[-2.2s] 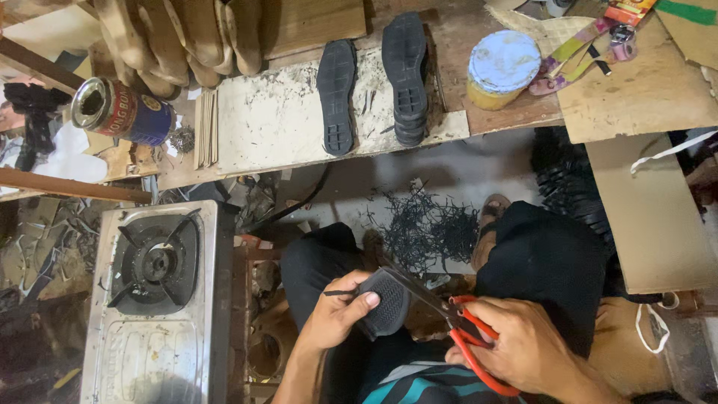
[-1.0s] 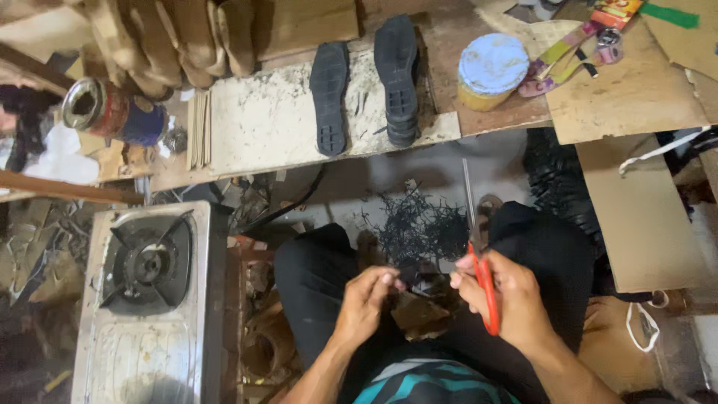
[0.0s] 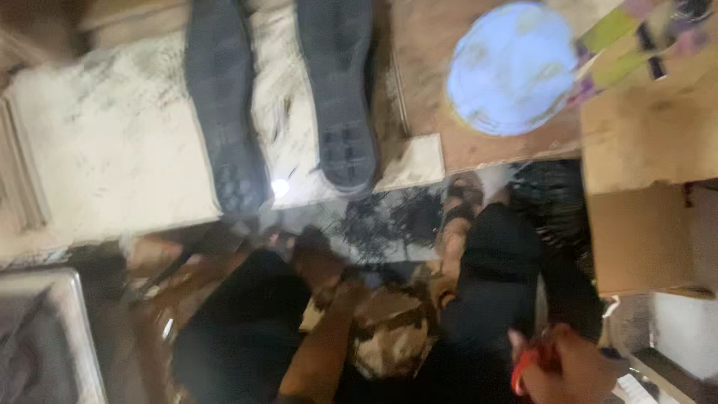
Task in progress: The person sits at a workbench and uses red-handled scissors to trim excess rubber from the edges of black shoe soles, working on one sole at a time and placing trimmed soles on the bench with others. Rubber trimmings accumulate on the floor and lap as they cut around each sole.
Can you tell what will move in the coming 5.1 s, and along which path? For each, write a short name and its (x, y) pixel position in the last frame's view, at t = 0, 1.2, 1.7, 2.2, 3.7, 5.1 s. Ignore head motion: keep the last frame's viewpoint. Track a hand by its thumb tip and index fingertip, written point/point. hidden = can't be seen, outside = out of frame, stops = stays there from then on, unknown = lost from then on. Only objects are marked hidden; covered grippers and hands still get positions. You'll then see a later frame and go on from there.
red-handled scissors: (538, 342) hidden (507, 272) (448, 287) (416, 378) (427, 353)
black rubber shoe sole: hidden hidden hidden (328, 287) (278, 318) (280, 313)
left hand: (379, 278)/(369, 264) (380, 253)/(369, 242) (427, 274)/(428, 262) (326, 301)/(331, 281) (308, 345)/(284, 305) (284, 334)/(276, 294)

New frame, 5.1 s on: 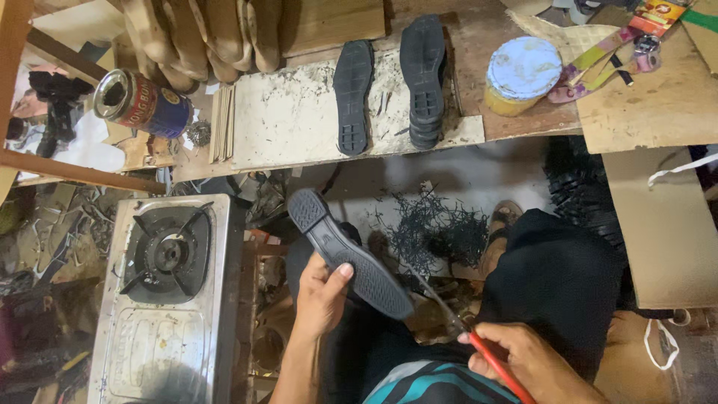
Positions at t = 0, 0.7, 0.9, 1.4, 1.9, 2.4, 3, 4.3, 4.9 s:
red-handled scissors: (463, 330) (447, 331) (446, 333) (444, 343) (450, 322) (449, 328) (435, 308) (485, 339) (486, 335)
black rubber shoe sole: (348, 256) (372, 277) (376, 278) (388, 298) (396, 302) (395, 296) (410, 304) (394, 308) (396, 309)
left hand: (349, 271)/(346, 243) (374, 295)/(369, 256) (365, 282)/(371, 262) (383, 286)/(379, 268) (394, 286)/(392, 266) (365, 263)/(372, 251) (389, 282)/(392, 267) (388, 312)/(400, 292) (388, 315)/(402, 281)
right hand: (468, 361)/(460, 341) (444, 363)/(448, 339) (442, 368)/(452, 346) (438, 373)/(442, 351) (452, 357)/(447, 351) (449, 362)/(463, 352) (424, 344)/(442, 302) (491, 386)/(495, 347) (496, 381)/(498, 354)

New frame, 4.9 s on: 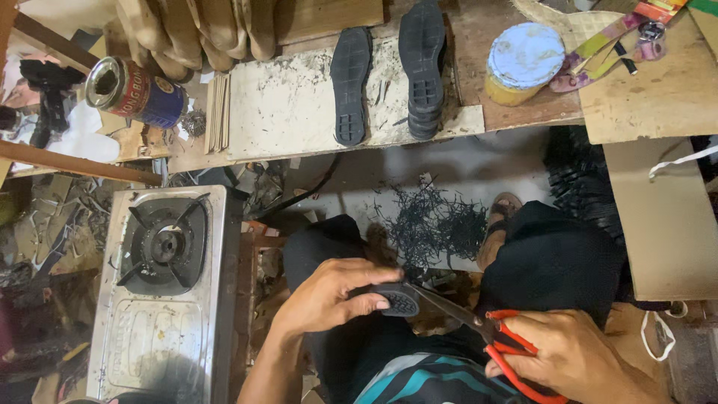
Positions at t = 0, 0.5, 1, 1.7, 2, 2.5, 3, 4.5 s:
red-handled scissors: (484, 327) (487, 338) (496, 324) (446, 312) (433, 307) (455, 298) (498, 296) (484, 299)
black rubber shoe sole: (394, 301) (393, 306) (372, 286) (380, 305) (393, 309) (403, 308) (390, 21) (422, 64)
left hand: (385, 307)/(400, 272) (387, 316)/(406, 257) (355, 267)/(381, 232) (323, 251)/(389, 218) (338, 259)/(407, 223) (396, 260)/(414, 240) (412, 87)/(374, 79) (347, 112)/(331, 101)
right hand: (492, 372)/(495, 345) (495, 384)/(500, 357) (497, 361)/(499, 336) (437, 345)/(454, 304) (424, 343)/(439, 309) (447, 325)/(462, 309) (486, 311)/(506, 295) (476, 316)/(493, 287)

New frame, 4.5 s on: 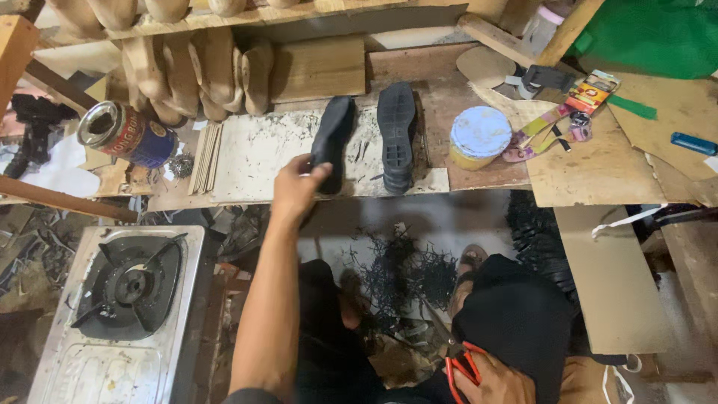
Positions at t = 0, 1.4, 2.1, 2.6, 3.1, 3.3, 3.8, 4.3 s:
red-handled scissors: (454, 349) (427, 371) (422, 377) (430, 353) (410, 346) (409, 348) (415, 355) (415, 357)
black rubber shoe sole: (332, 140) (320, 286) (342, 295) (368, 308) (369, 324) (369, 331) (371, 341) (379, 346)
left hand: (330, 163)/(315, 152) (342, 314)/(334, 284) (361, 324)/(354, 284) (365, 313)/(362, 288) (367, 324)/(363, 293) (369, 328)/(367, 298) (367, 340)/(367, 306) (374, 346)/(375, 314)
right hand: (446, 366)/(462, 337) outside/(428, 365) outside/(424, 383) (416, 387)/(432, 384) (400, 377)/(418, 342) (397, 380)/(423, 356) (407, 391)/(420, 353) (405, 392)/(420, 349)

